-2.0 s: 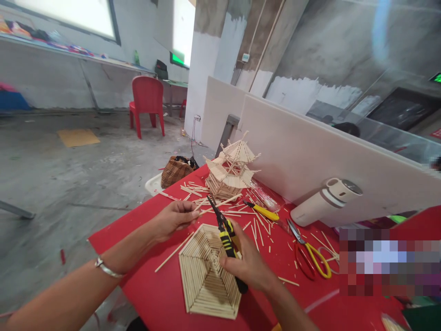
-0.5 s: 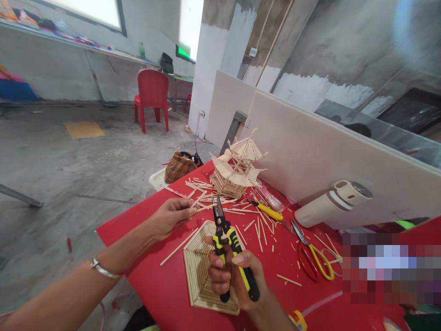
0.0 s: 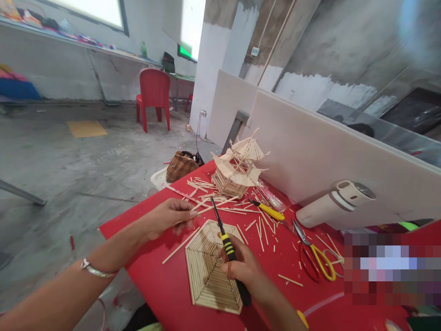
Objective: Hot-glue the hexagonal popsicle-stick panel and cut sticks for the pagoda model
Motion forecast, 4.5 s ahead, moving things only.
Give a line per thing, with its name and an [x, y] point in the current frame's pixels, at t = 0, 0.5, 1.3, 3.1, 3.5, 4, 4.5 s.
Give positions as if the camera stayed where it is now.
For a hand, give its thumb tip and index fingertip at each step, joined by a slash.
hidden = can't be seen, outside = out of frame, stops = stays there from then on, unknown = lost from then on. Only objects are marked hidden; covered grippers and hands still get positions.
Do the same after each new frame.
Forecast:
black and yellow cutting pliers: [228, 246] [230, 245] [226, 243] [223, 242] [225, 244] [262, 240] [264, 245]
small bunch of thin wooden sticks: [201, 210] [206, 207] [205, 205] [204, 204] [203, 204] [214, 203] [234, 211]
left hand: [200, 215]/[193, 222] [208, 215]/[199, 221] [204, 213]/[197, 222] [205, 214]/[202, 219] [206, 211]/[200, 219] [221, 210]/[214, 217] [244, 218]/[229, 227]
right hand: [224, 269]/[218, 246] [231, 271]/[219, 236] [220, 263]/[218, 235] [221, 264]/[218, 233] [218, 265]/[218, 232] [258, 251]/[255, 238] [266, 231]/[267, 218]

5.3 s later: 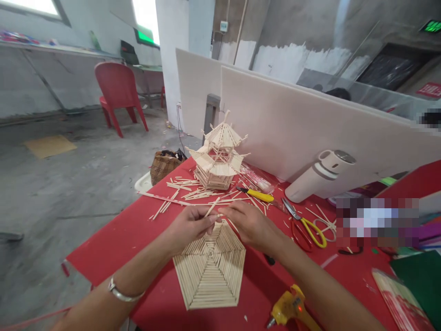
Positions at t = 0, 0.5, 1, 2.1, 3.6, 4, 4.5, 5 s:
small bunch of thin wooden sticks: [211, 210] [177, 211] [163, 224] [167, 225] [224, 191] [220, 194] stops
left hand: [221, 217]/[215, 229] [190, 218]/[187, 221] [175, 223]/[169, 227] [156, 232]/[158, 237] [225, 204]/[226, 203] [223, 206]/[224, 204] stops
right hand: [231, 217]/[216, 213] [212, 210]/[214, 211] [202, 213]/[205, 213] [234, 225]/[233, 225] [226, 186]/[224, 174] [219, 191]/[215, 193] [218, 195]/[214, 191] [216, 195]/[214, 197]

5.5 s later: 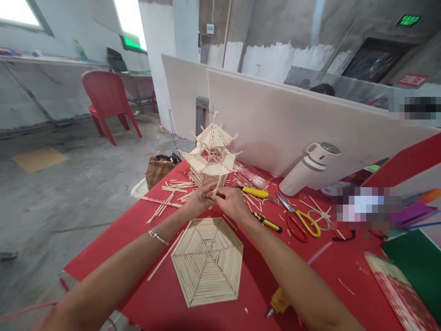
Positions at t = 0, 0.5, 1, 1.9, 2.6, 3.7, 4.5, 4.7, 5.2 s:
black and yellow cutting pliers: [261, 222] [261, 222] [261, 222] [261, 222] [261, 222] [281, 223] [240, 216] stops
small bunch of thin wooden sticks: [216, 190] [213, 191] [216, 196] [218, 194] [220, 193] [211, 194] [215, 202] [215, 202] [214, 197]
left hand: [220, 202]/[222, 183] [217, 197]/[220, 192] [223, 200]/[223, 203] [222, 205]/[225, 204] [226, 204]/[226, 202] [224, 197]/[220, 195] [224, 215]/[224, 208] [221, 216]/[224, 209] [210, 206]/[218, 208]
right hand: [213, 197]/[210, 198] [219, 184]/[214, 189] [222, 195]/[222, 199] [217, 194]/[215, 197] [216, 196]/[214, 198] [276, 227]/[261, 231] [242, 232]/[238, 203] [242, 234]/[237, 203] [242, 234]/[236, 215]

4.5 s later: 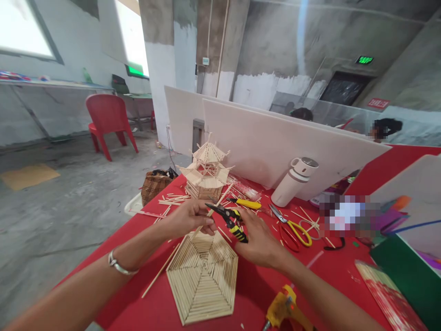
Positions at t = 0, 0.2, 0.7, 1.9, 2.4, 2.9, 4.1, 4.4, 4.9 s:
black and yellow cutting pliers: [231, 221] [231, 222] [230, 221] [231, 222] [231, 223] [231, 224] [234, 238] [227, 233] [225, 229]
small bunch of thin wooden sticks: [211, 212] [211, 212] [210, 208] [210, 206] [206, 206] [204, 206] [200, 208] stops
left hand: [219, 223]/[220, 218] [216, 225]/[219, 219] [206, 217]/[214, 219] [214, 211]/[208, 214] [210, 210]/[208, 210] [213, 209]/[208, 218] [207, 213]/[208, 219] [207, 214]/[205, 222] [209, 214]/[205, 222]
right hand: [236, 241]/[232, 214] [236, 243]/[231, 214] [237, 244]/[231, 225] [237, 244]/[235, 229] [236, 244]/[234, 229] [236, 245]/[235, 231] [235, 261]/[225, 241] [229, 254]/[223, 234] [227, 248]/[226, 229]

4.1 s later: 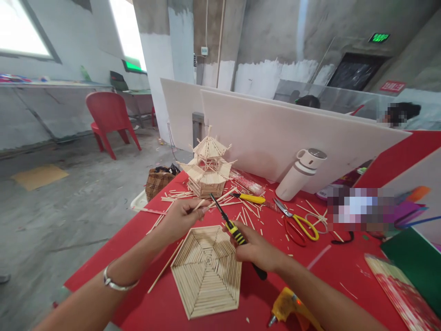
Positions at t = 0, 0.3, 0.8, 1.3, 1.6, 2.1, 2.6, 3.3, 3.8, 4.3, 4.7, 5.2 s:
black and yellow cutting pliers: [236, 234] [230, 229] [227, 225] [234, 228] [236, 233] [236, 218] [261, 230] stops
small bunch of thin wooden sticks: [201, 205] [201, 207] [202, 207] [201, 203] [199, 202] [200, 207] [169, 215] [161, 246] [160, 238] [159, 253] [161, 249] [158, 254]
left hand: [208, 210]/[209, 216] [208, 211]/[206, 219] [210, 211]/[206, 220] [207, 206]/[211, 206] [206, 204]/[212, 204] [211, 211]/[210, 213] [183, 206]/[177, 216] [154, 263]/[159, 253] [157, 246]/[165, 250] [163, 263]/[175, 250] [162, 264]/[169, 265] [163, 264]/[171, 264]
right hand: [238, 258]/[228, 238] [232, 250]/[225, 230] [230, 245]/[228, 225] [234, 245]/[228, 228] [241, 259]/[224, 241] [240, 229]/[246, 216] [264, 240]/[264, 230] [220, 247]/[220, 235] [159, 264]/[166, 229] [149, 260]/[146, 265] [154, 256]/[148, 235] [153, 257]/[147, 243]

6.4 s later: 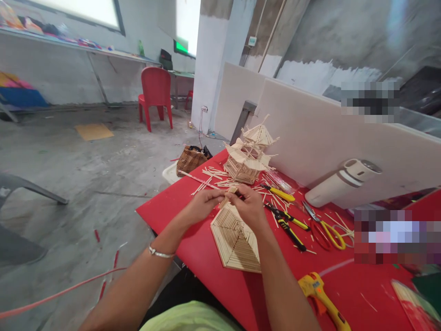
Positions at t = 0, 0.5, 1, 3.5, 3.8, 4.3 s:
small bunch of thin wooden sticks: [229, 193] [236, 187] stops
left hand: [225, 201]/[233, 199] [236, 198]/[238, 197] [236, 196]/[238, 193] [235, 195]/[234, 188] [234, 199]/[233, 203] [233, 199]/[232, 202]
right hand: [228, 194]/[227, 198] [234, 189]/[234, 191] [236, 187]/[235, 189] [206, 198]/[206, 201] [238, 194]/[237, 191] [235, 189]/[236, 196]

